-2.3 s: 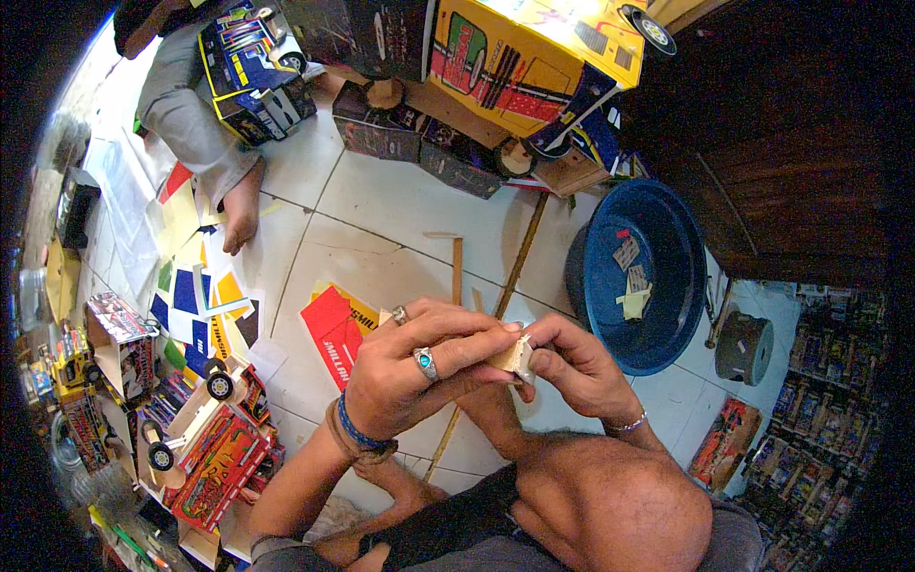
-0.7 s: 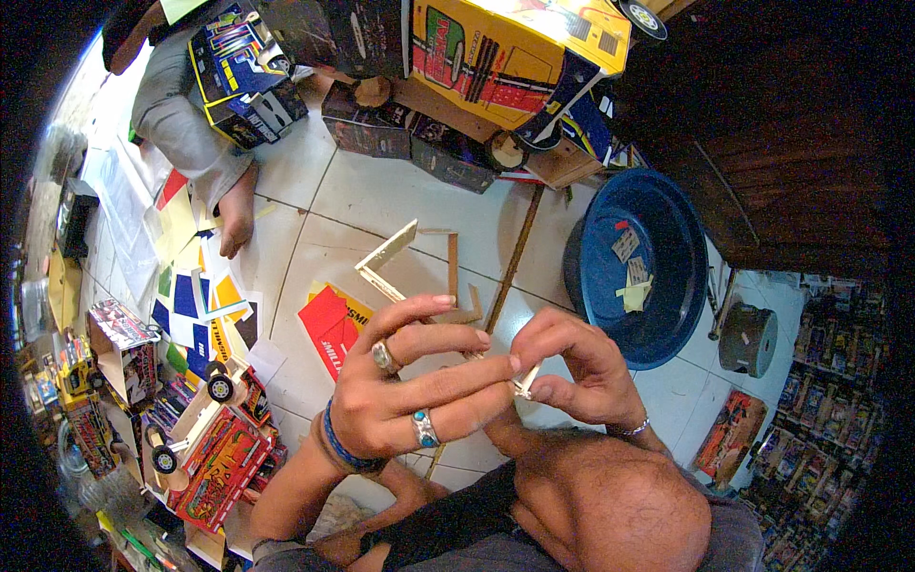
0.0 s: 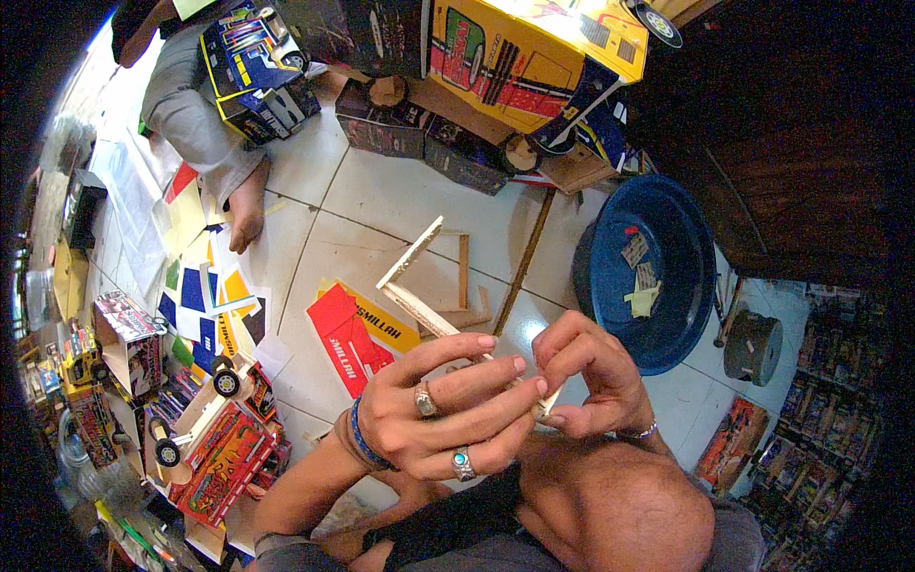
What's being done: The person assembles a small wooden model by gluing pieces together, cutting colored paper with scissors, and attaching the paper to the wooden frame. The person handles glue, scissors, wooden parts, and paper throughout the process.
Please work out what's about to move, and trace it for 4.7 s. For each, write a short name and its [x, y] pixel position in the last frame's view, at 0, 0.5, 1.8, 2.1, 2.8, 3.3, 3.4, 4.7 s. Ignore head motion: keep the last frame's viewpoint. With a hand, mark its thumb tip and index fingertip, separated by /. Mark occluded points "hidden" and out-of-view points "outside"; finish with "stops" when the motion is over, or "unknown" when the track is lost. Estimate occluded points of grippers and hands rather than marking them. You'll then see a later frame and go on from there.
small U-shaped wooden frame: [446, 332] [454, 348] [470, 349] [470, 361] [522, 342] [523, 352] [523, 352] [687, 312]
left hand: [505, 421]/[519, 414] [510, 435]/[524, 412] [508, 382]/[526, 353] [511, 389]/[529, 366] [502, 360]/[503, 337] [505, 358]/[508, 336] [504, 357]/[508, 337] [675, 314]/[673, 303]
right hand: [540, 423]/[544, 384] [538, 435]/[551, 388] [544, 371]/[547, 322] [546, 387]/[549, 331] [530, 375]/[527, 312] [530, 364]/[521, 325] [531, 365]/[521, 326] [747, 312]/[730, 299]

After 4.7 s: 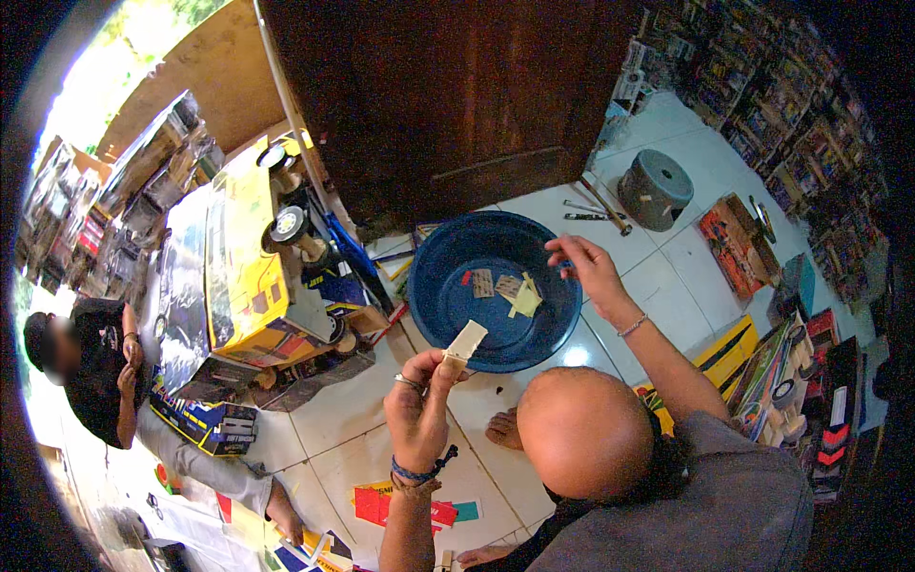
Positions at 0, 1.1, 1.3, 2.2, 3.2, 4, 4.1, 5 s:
small U-shaped wooden frame: [462, 347] [430, 392] [440, 402] [416, 453] [430, 453] stops
white glue bottle with long nozzle: hidden hidden hidden [467, 326] [453, 361] [454, 387] [454, 389] [478, 392]
left hand: [447, 363]/[449, 354] [415, 396]/[416, 401] [425, 411]/[423, 409] [415, 472]/[412, 463] [431, 467]/[426, 461] [436, 467]/[430, 461] stops
right hand: [566, 240]/[549, 249] [594, 191]/[607, 193] [608, 188]/[618, 187] [465, 345]/[452, 324] [448, 364]/[449, 347] [478, 413]/[439, 380] [469, 411]/[445, 372] [508, 410]/[452, 397]

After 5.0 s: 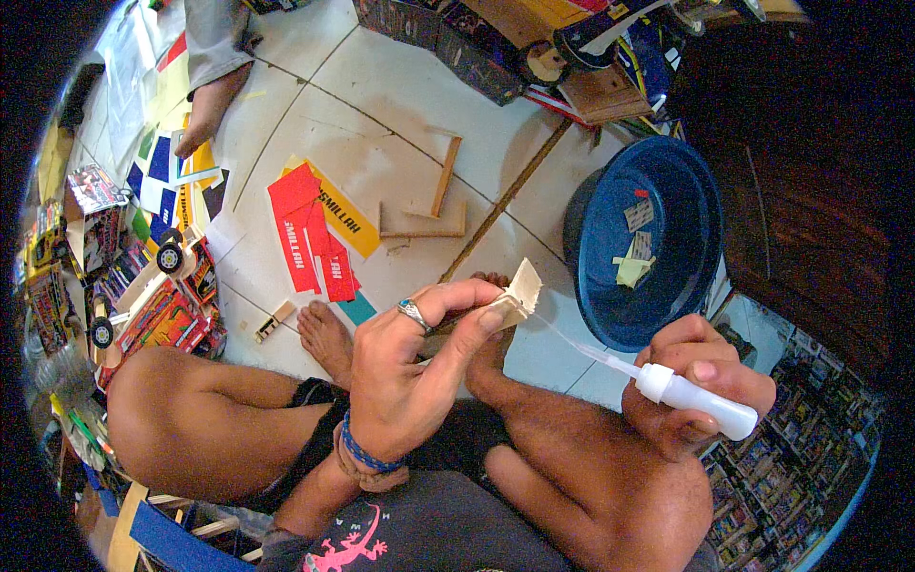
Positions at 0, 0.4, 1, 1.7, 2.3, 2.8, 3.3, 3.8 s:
small U-shaped wooden frame: [512, 302] [513, 302] [510, 299] [506, 297] [503, 296] [501, 293] [484, 301] [483, 298]
white glue bottle with long nozzle: [698, 400] [697, 399] [687, 397] [671, 410] [672, 406] [713, 373] [708, 293] [660, 271]
right hand: [658, 424]/[697, 379] [648, 399]/[654, 357] [669, 417]/[675, 378] [567, 435]/[667, 385] [631, 418]/[663, 377] [715, 358]/[725, 323] [705, 285]/[706, 267] [649, 269]/[668, 249]

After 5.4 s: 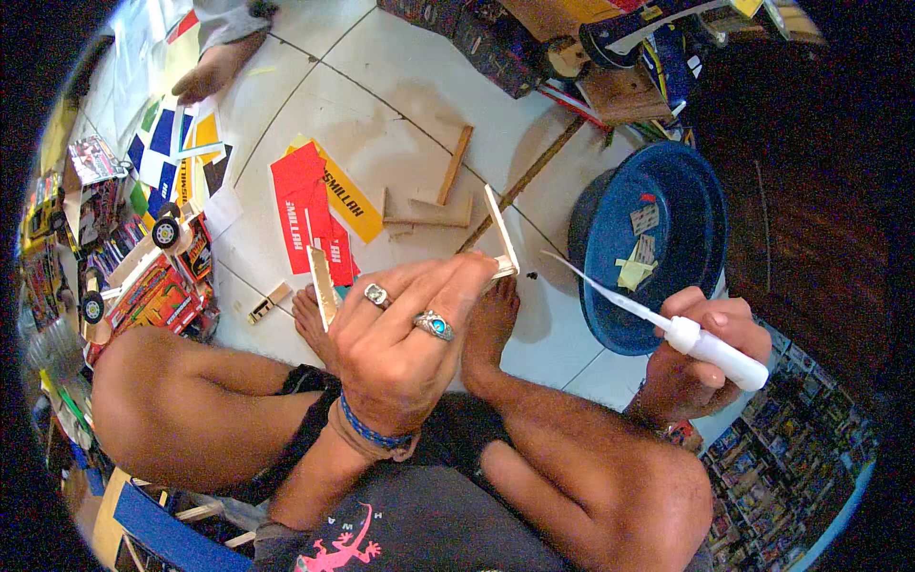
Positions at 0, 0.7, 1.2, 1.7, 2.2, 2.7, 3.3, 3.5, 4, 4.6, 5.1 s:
white glue bottle with long nozzle: [718, 353] [677, 365] [674, 368] [675, 369] [674, 369] [673, 369] [671, 368] [671, 367] [667, 370] [703, 366] [720, 307]
left hand: [460, 299]/[483, 262] [468, 296]/[490, 258] [471, 299]/[492, 262] [473, 299]/[493, 262] [474, 300]/[493, 262] [475, 299]/[493, 264] [476, 298]/[496, 264] [477, 297]/[496, 267] [478, 299]/[495, 265] [470, 299]/[492, 263] [467, 282]/[482, 260]
right hand: [690, 390]/[721, 323] [630, 391]/[667, 330] [628, 386]/[650, 332] [629, 386]/[641, 339] [636, 379]/[643, 333] [636, 383]/[639, 339] [636, 376]/[642, 338] [638, 381]/[648, 333] [625, 381]/[650, 331] [670, 392]/[711, 330] [720, 310]/[730, 284]

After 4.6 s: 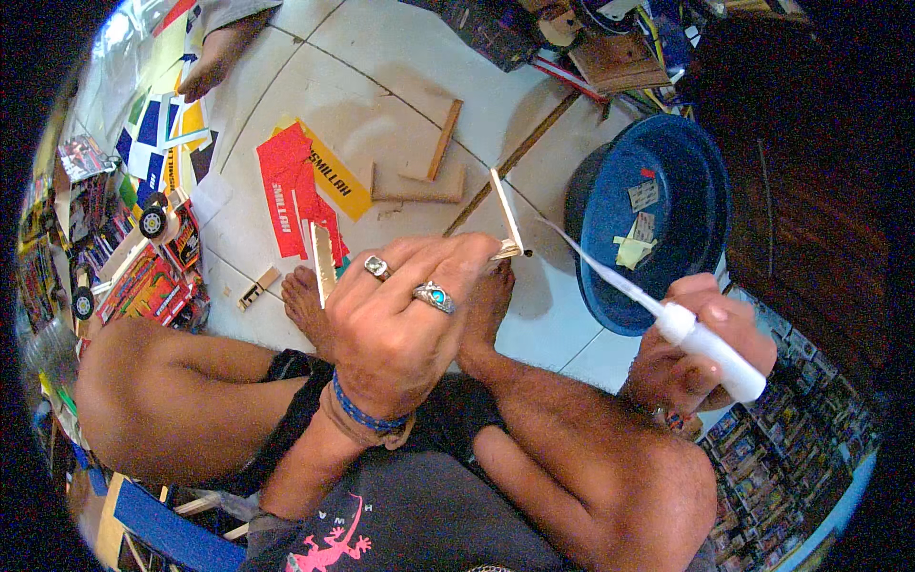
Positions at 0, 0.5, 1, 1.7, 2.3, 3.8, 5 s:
small U-shaped wooden frame: [457, 256] [454, 248] [454, 247] [453, 216] [418, 228] [412, 234] [392, 239]
white glue bottle with long nozzle: [712, 352] [727, 288] [715, 279] [666, 238] [515, 226] [531, 257] hidden
left hand: [457, 281]/[479, 240] [453, 262]/[468, 238] [456, 262]/[467, 235] [450, 245]/[421, 183] [409, 219]/[403, 195] [401, 221]/[398, 199] [387, 219]/[371, 207]
right hand: [676, 381]/[720, 313] [727, 291]/[737, 264] [713, 270]/[726, 261] [651, 239]/[686, 222] [506, 223]/[516, 204] [509, 256]/[536, 244] [441, 310]/[433, 285]

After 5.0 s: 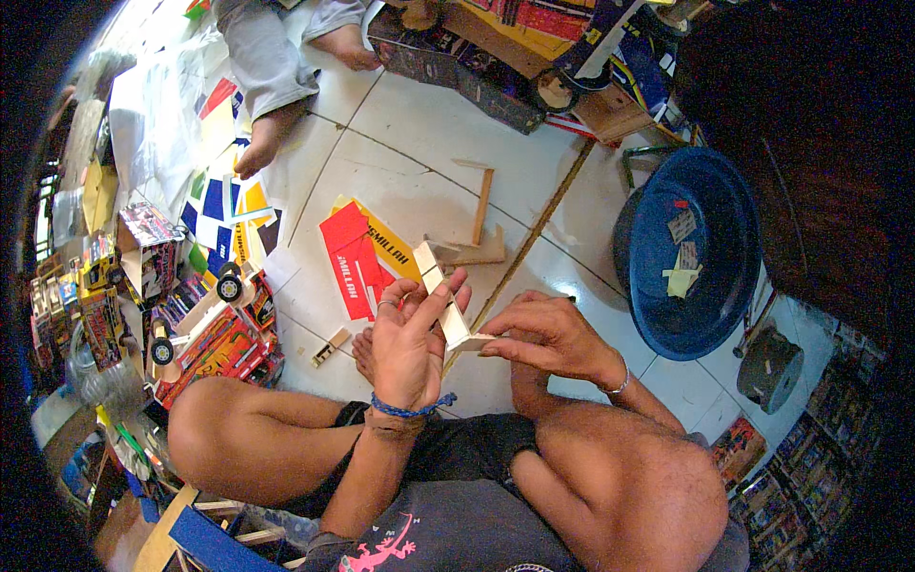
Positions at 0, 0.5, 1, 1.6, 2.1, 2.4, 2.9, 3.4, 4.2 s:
small U-shaped wooden frame: [445, 300] [475, 267] hidden hidden hidden hidden hidden hidden hidden
left hand: [439, 284]/[425, 275] [470, 293]/[455, 248] [454, 420]/[431, 329] [303, 381]/[294, 312] [181, 321]/[205, 266] [89, 314]/[106, 301] [75, 361]/[71, 355] [190, 361]/[197, 374] [205, 338]/[204, 372]
right hand: [490, 356]/[483, 335] [510, 304]/[502, 302] [448, 213]/[448, 206] [382, 202]/[382, 195] [345, 208]/[344, 201] [344, 196]/[343, 189] [278, 199]/[274, 192] [148, 260]/[140, 268] [99, 377]/[94, 394]

